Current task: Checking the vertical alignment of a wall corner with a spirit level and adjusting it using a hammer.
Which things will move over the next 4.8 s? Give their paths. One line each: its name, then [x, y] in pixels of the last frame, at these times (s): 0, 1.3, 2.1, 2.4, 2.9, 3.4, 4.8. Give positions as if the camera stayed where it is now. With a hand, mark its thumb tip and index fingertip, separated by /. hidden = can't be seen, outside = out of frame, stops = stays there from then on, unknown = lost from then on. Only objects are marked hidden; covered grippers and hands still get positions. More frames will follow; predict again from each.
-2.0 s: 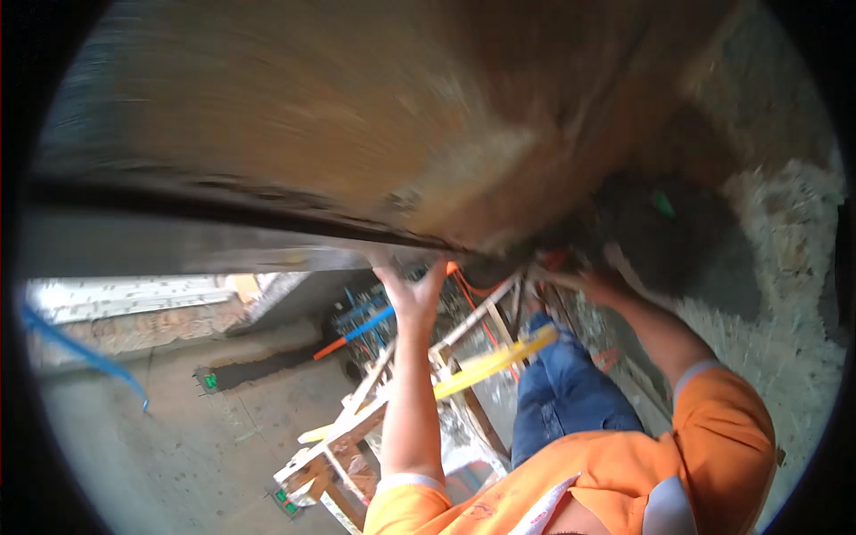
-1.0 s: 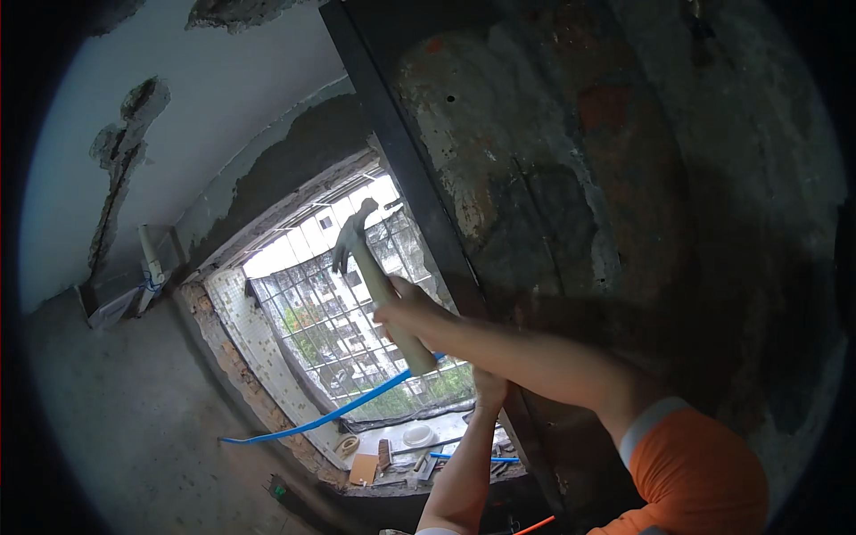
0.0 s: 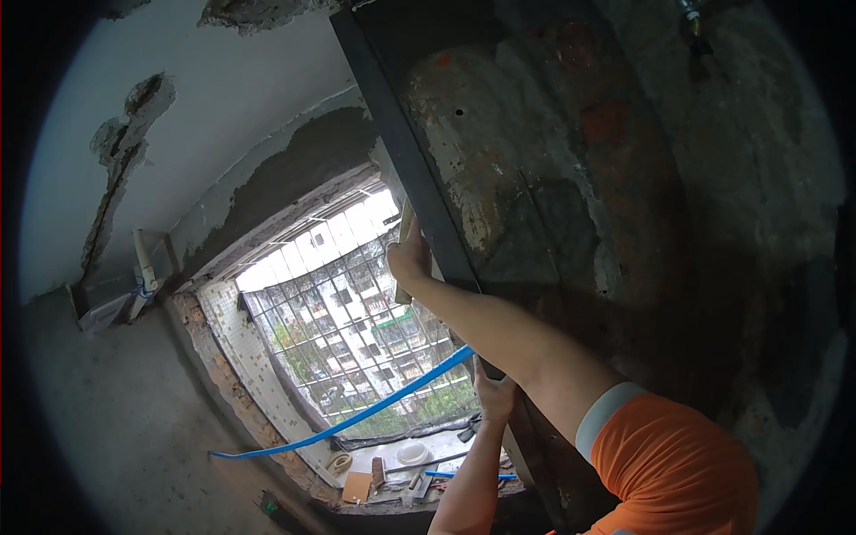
claw hammer with wooden handle: [405, 241] [406, 245] [396, 251] [395, 254] [383, 254] [492, 496] outside
left hand: [516, 365]/[487, 349] [516, 365]/[485, 349] [512, 368]/[485, 352] [507, 370]/[487, 356] [507, 374]/[477, 357] outside outside
right hand: [398, 243]/[422, 207] [395, 251]/[420, 213] [389, 259]/[415, 214] [390, 257]/[421, 215] [372, 278]/[395, 243] [533, 506]/[501, 496] outside

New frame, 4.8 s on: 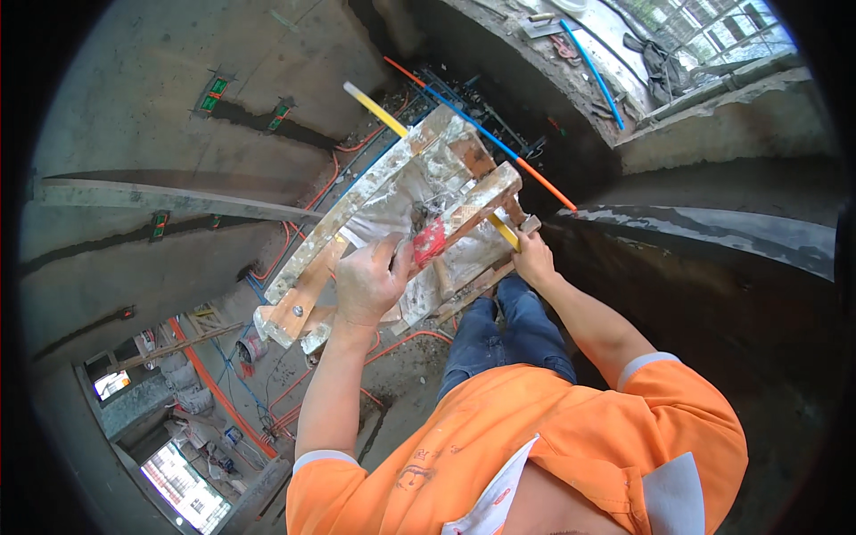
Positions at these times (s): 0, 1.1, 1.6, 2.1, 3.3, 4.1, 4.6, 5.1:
yellow spirit level: [448, 174] [661, 460] [697, 463] [727, 438] [775, 332] hidden hidden hidden
left hand: [410, 248]/[399, 243] [578, 347]/[602, 331] [648, 428]/[685, 403] [585, 269]/[581, 263] [778, 255]/[793, 242] unknown
right hand: [518, 255]/[520, 235] [695, 476]/[719, 465] [740, 527]/[762, 505] unknown

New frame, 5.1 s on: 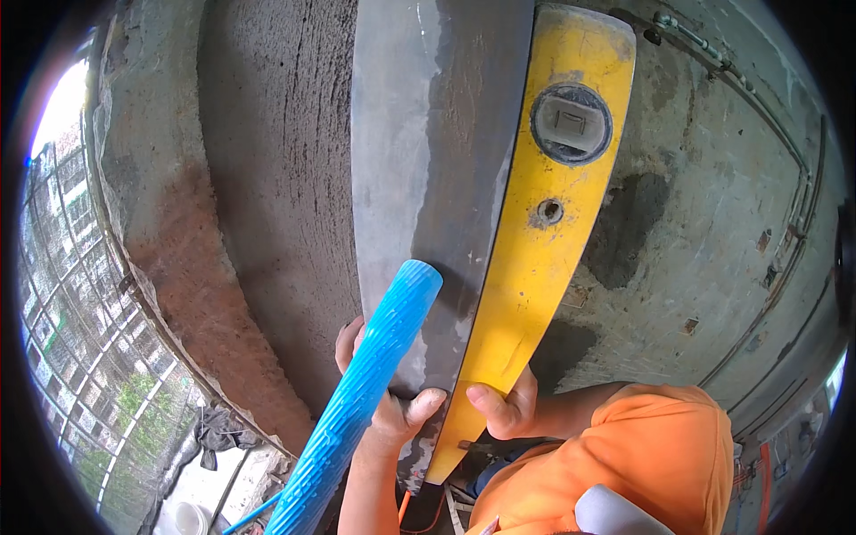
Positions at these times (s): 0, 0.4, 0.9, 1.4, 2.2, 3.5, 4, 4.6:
yellow spirit level: [516, 305] [516, 305] [513, 308] [509, 341] [486, 336] [561, 404] [542, 470] outside
left hand: [456, 400]/[383, 328] [456, 401]/[378, 329] [458, 402]/[388, 330] [459, 400]/[397, 333] [443, 399]/[361, 326] [565, 446]/[537, 438] [545, 528]/[524, 522] outside
right hand: [471, 390]/[470, 342] [475, 390]/[471, 342] [475, 391]/[466, 349] [467, 411]/[464, 371] [457, 410]/[454, 371] [560, 317]/[543, 312] [531, 352]/[523, 359] [511, 505]/[503, 510]

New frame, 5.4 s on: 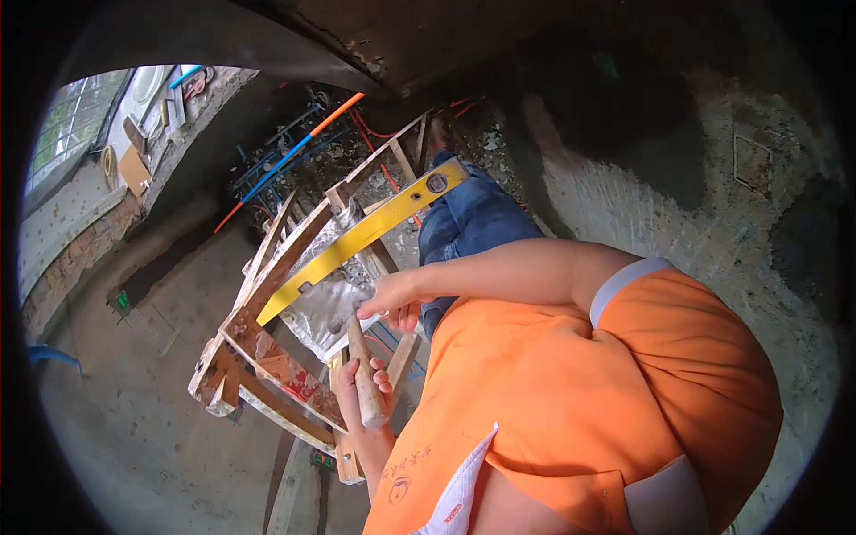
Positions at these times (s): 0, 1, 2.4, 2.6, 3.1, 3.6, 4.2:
claw hammer with wooden handle: [360, 361] [465, 146] [462, 99] [506, 136] hidden hidden hidden
left hand: [355, 357]/[368, 353] [310, 45]/[236, 26] [338, 71]/[290, 56] [256, 8]/[153, 28] unknown
right hand: [363, 315]/[387, 320] [503, 177]/[495, 150] [487, 126]/[481, 117] [527, 174]/[519, 130] unknown

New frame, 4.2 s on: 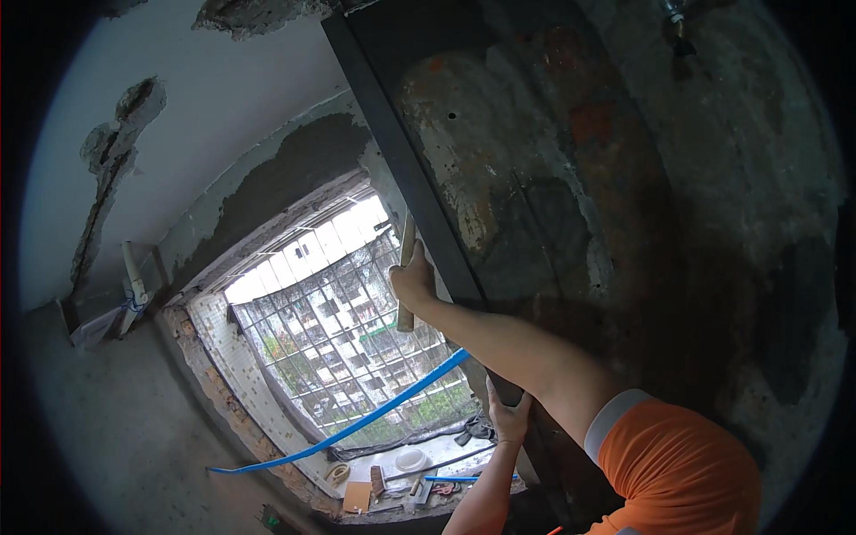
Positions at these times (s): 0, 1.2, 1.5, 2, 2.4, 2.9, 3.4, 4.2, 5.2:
claw hammer with wooden handle: [407, 263] [406, 261] [409, 260] [440, 365] outside outside outside hidden hidden
yellow spirit level: outside outside outside outside outside outside outside [595, 482] [634, 354]
left hand: [531, 390]/[491, 375] [529, 391]/[490, 378] [530, 389]/[491, 375] [518, 421]/[486, 410] outside/[585, 532] outside outside [568, 531]/[551, 520] [595, 513]/[580, 508]
right hand: [396, 271]/[419, 240] [393, 267]/[418, 235] [397, 262]/[416, 238] [443, 395]/[429, 372] outside outside outside [658, 365]/[660, 312] [567, 329]/[576, 313]

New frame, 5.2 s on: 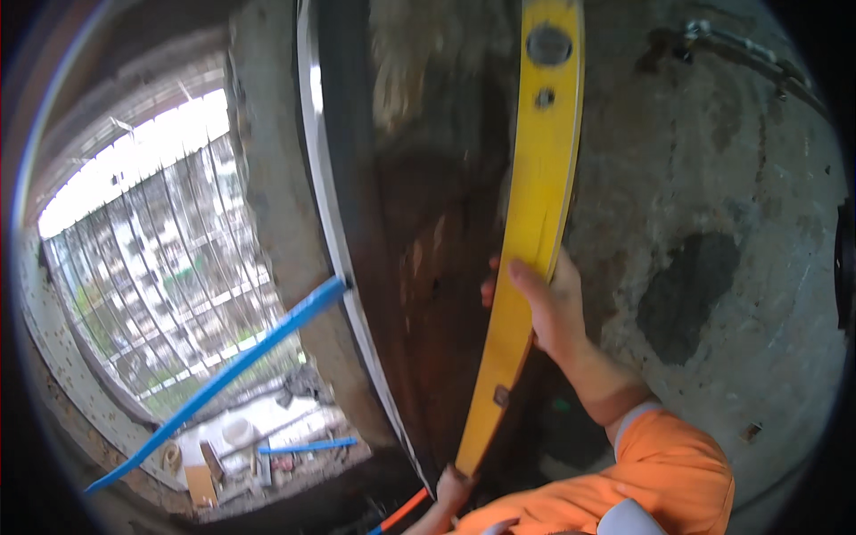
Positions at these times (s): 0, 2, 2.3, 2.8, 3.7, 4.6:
yellow spirit level: [515, 308] [321, 291] [316, 296] [308, 301] [310, 304] [317, 292]
left hand: [479, 476]/[457, 473] [430, 417]/[385, 369] stops
right hand: [509, 264]/[507, 246] [411, 337]/[424, 301] [410, 352]/[422, 317] [416, 368]/[432, 328] [419, 374]/[435, 342] [400, 336]/[413, 302]

